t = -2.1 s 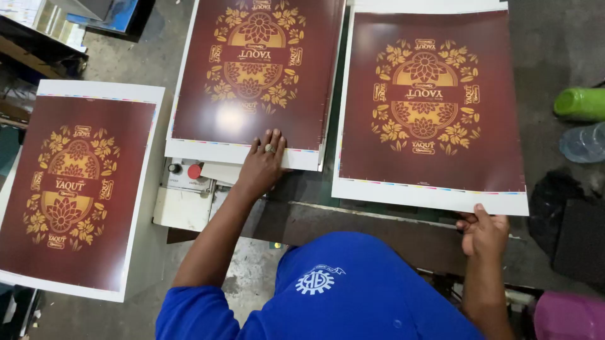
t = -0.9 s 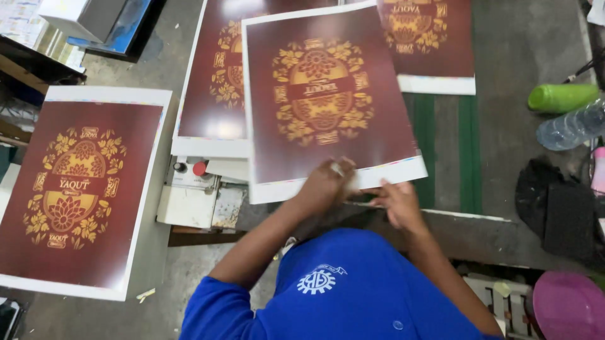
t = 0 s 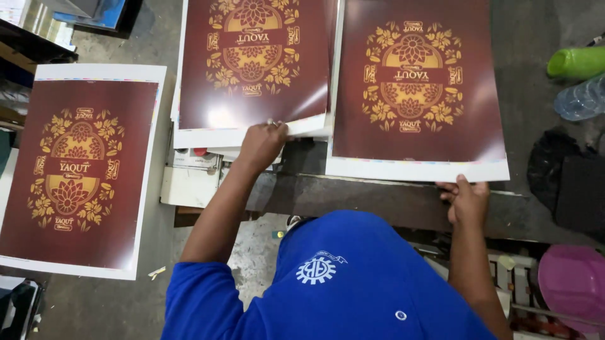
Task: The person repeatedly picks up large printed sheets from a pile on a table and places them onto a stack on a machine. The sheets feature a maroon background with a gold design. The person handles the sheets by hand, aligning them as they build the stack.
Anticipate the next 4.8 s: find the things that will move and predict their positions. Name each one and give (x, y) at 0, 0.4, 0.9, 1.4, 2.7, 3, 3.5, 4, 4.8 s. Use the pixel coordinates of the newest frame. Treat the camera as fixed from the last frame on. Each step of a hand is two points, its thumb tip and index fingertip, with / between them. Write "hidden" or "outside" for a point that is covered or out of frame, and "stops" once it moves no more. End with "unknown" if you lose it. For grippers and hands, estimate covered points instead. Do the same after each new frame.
maroon and gold printed sheet: (412, 77) outside outside outside hidden hidden hidden hidden hidden
maroon and gold printed sheet: (251, 49) (247, 35) (314, 81) (430, 101) (441, 32) (441, 32) hidden hidden hidden
maroon and gold printed sheet: hidden hidden (214, 21) (257, 23) (337, 96) (407, 118) (419, 133) (428, 72) (467, 8)
maroon and gold printed sheet: hidden hidden hidden hidden (227, 30) (227, 30) (241, 45) (240, 62) (383, 125)
left hand: (287, 134)/(279, 132) (271, 136)/(272, 119) (346, 175)/(343, 155) (279, 121)/(279, 105) (336, 180)/(343, 169) (289, 111)/(276, 79) (259, 97)/(259, 90) (254, 109)/(258, 104) (298, 118)/(288, 96)
right hand: (460, 175)/(467, 165) (448, 161)/(447, 155) (401, 171)/(398, 165) (506, 212)/(511, 203) (408, 201)/(414, 191) (482, 228)/(494, 213) (490, 230)/(499, 217) (488, 159)/(489, 150) (454, 204)/(461, 191)

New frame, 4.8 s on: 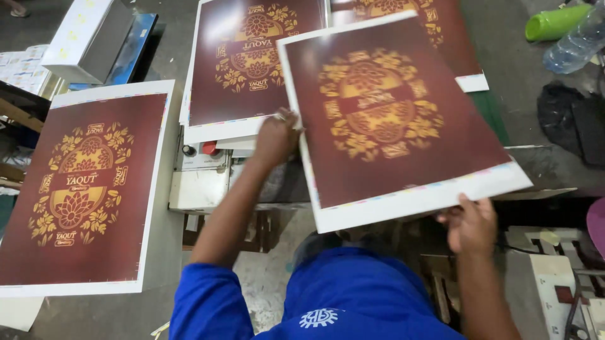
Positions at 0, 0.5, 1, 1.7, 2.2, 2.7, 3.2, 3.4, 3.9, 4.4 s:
maroon and gold printed sheet: (380, 104) (426, 121) (423, 103) (470, 61) (470, 61) hidden hidden hidden hidden hidden
maroon and gold printed sheet: (253, 49) (252, 54) (266, 60) (332, 119) (408, 108) (430, 112) (425, 104) (421, 85) (421, 85) hidden
maroon and gold printed sheet: hidden (266, 63) (266, 63) (266, 63) (266, 63) (268, 51) (275, 92) (280, 105) (332, 121) (417, 133)
left hand: (304, 133)/(293, 115) (253, 108)/(254, 108) (276, 126)/(271, 127) (375, 203)/(374, 184) (297, 152)/(284, 121) (260, 103)/(260, 107) (287, 156)/(285, 153) (299, 170)/(299, 162) (366, 196)/(366, 188) (302, 130)/(274, 100)
right hand: (462, 195)/(465, 182) (508, 223)/(509, 220) (483, 194)/(488, 183) (398, 202)/(390, 185) (489, 205)/(492, 192) (513, 218)/(512, 210) (489, 185)/(492, 177) (488, 185)/(491, 173) (432, 203)/(432, 191) (519, 252)/(524, 234)

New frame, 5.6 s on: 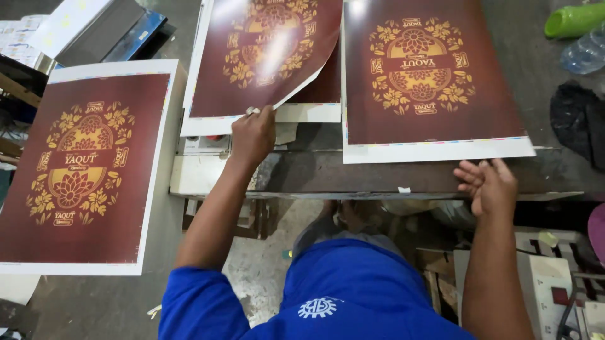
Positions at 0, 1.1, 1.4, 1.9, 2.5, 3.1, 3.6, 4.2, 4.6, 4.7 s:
maroon and gold printed sheet: (269, 40) (414, 106) (420, 111) (424, 102) (422, 95) (411, 11) outside outside hidden hidden
maroon and gold printed sheet: (321, 90) (321, 90) (321, 90) (268, 42) (265, 41) (270, 18) outside (388, 63) (429, 70) (426, 65)
maroon and gold printed sheet: hidden hidden hidden hidden hidden hidden hidden (271, 42) (280, 46) (280, 51)
left hand: (273, 114)/(271, 116) (303, 137)/(283, 101) (294, 123)/(281, 96) (271, 109)/(273, 102) (277, 124)/(279, 117) (279, 129)/(282, 114) (291, 118)/(295, 100) (319, 137)/(308, 106) (287, 117)/(288, 115) (287, 129)/(287, 122)
right hand: (484, 164)/(485, 152) (499, 210)/(506, 196) (507, 211)/(514, 199) (501, 198)/(505, 188) (494, 192)/(501, 180) (475, 75)/(476, 71) (407, 91)/(408, 86) (458, 167)/(464, 158) (486, 168)/(493, 158) (480, 155)/(486, 147)

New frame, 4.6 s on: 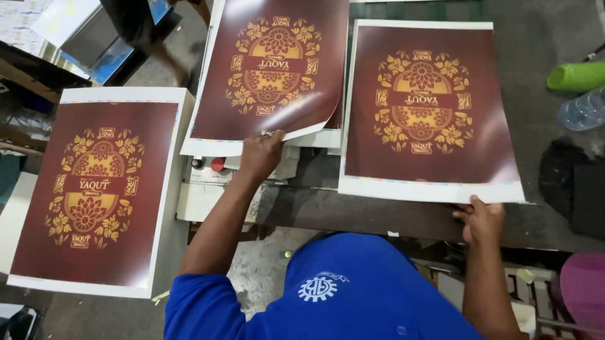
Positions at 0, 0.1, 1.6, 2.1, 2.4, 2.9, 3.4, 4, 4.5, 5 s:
maroon and gold printed sheet: (423, 102) (421, 94) outside hidden hidden hidden hidden hidden hidden hidden
maroon and gold printed sheet: (274, 68) (274, 72) (410, 126) (410, 103) (413, 68) (427, 45) hidden hidden hidden hidden
maroon and gold printed sheet: hidden hidden (251, 65) (272, 72) (268, 71) (353, 101) (438, 115) (434, 115) (455, 58) (455, 58)
maroon and gold printed sheet: hidden hidden hidden hidden (308, 109) (308, 109) (308, 109) (280, 83) (300, 98) (367, 116)
left hand: (279, 140)/(281, 138) (280, 150)/(280, 143) (265, 142)/(263, 139) (281, 166)/(282, 163) (258, 145)/(262, 135) (358, 199)/(357, 181) (278, 163)/(279, 145) (292, 157)/(292, 153) (337, 189)/(337, 176) (317, 150)/(311, 131)
right hand: (473, 195)/(481, 184) (469, 180)/(475, 172) (481, 215)/(488, 205) (464, 193)/(470, 186) (462, 153)/(462, 150) (379, 189)/(375, 179) (486, 225)/(489, 214) (480, 214)/(483, 204) (410, 195)/(412, 184) (451, 201)/(455, 191)

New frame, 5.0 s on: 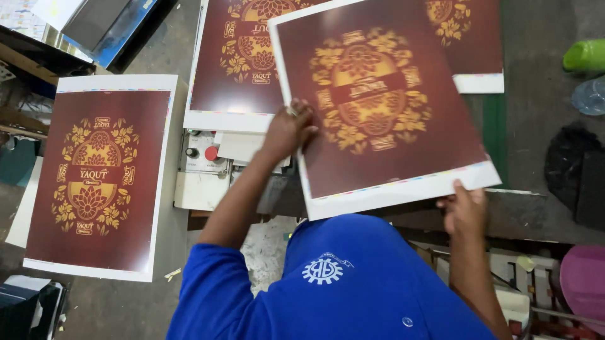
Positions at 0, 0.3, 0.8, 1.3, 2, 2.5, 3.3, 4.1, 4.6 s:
maroon and gold printed sheet: (369, 93) (420, 99) (435, 113) (421, 71) (436, 24) hidden hidden hidden hidden
maroon and gold printed sheet: (246, 36) (246, 36) (281, 45) (278, 58) (335, 86) (418, 99) (415, 91) (424, 59) outside
maroon and gold printed sheet: hidden hidden hidden hidden (222, 54) (222, 54) (259, 44) (249, 31) outside
left hand: (316, 131)/(310, 111) (299, 138)/(291, 101) (291, 120)/(292, 120) (298, 141)/(298, 135) (354, 160)/(347, 146) (288, 140)/(274, 109) (259, 106)/(249, 118) (245, 105)/(244, 102) (247, 95)/(245, 87)
right hand: (456, 181)/(461, 171) (497, 201)/(503, 192) (500, 218)/(503, 211) (474, 170)/(471, 167) (423, 176)/(421, 168) (495, 208)/(497, 203) (482, 197)/(485, 191) (470, 177)/(472, 169) (464, 90)/(468, 81)

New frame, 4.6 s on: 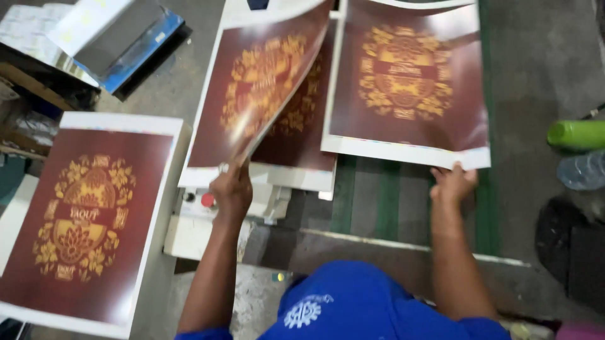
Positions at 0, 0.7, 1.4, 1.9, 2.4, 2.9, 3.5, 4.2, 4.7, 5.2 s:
maroon and gold printed sheet: (405, 72) outside outside hidden hidden hidden hidden hidden hidden hidden
maroon and gold printed sheet: (262, 83) (268, 44) (326, 36) (430, 67) (409, 23) outside hidden hidden hidden hidden
maroon and gold printed sheet: (302, 113) (302, 113) (302, 113) (302, 113) (273, 81) (349, 81) (412, 112) (408, 38) (408, 38) hidden
maroon and gold printed sheet: hidden hidden hidden hidden hidden (268, 57) (268, 57) (262, 88) (381, 140) (416, 158)
left hand: (245, 160)/(243, 153) (254, 146)/(255, 138) (361, 165)/(361, 142) (273, 175)/(277, 154) (268, 170)/(274, 154) (354, 186)/(352, 158) (289, 191)/(290, 169) (291, 179)/(296, 164) (308, 200)/(298, 171) (281, 197)/(282, 176)
right hand: (458, 160)/(462, 152) (459, 35)/(462, 34) (388, 150)/(384, 147) (483, 159)/(488, 151) (447, 94)/(440, 96) (408, 175)/(412, 167) (463, 205)/(467, 200) (400, 186)/(401, 174) (449, 244)/(453, 236) (475, 263)/(477, 254)

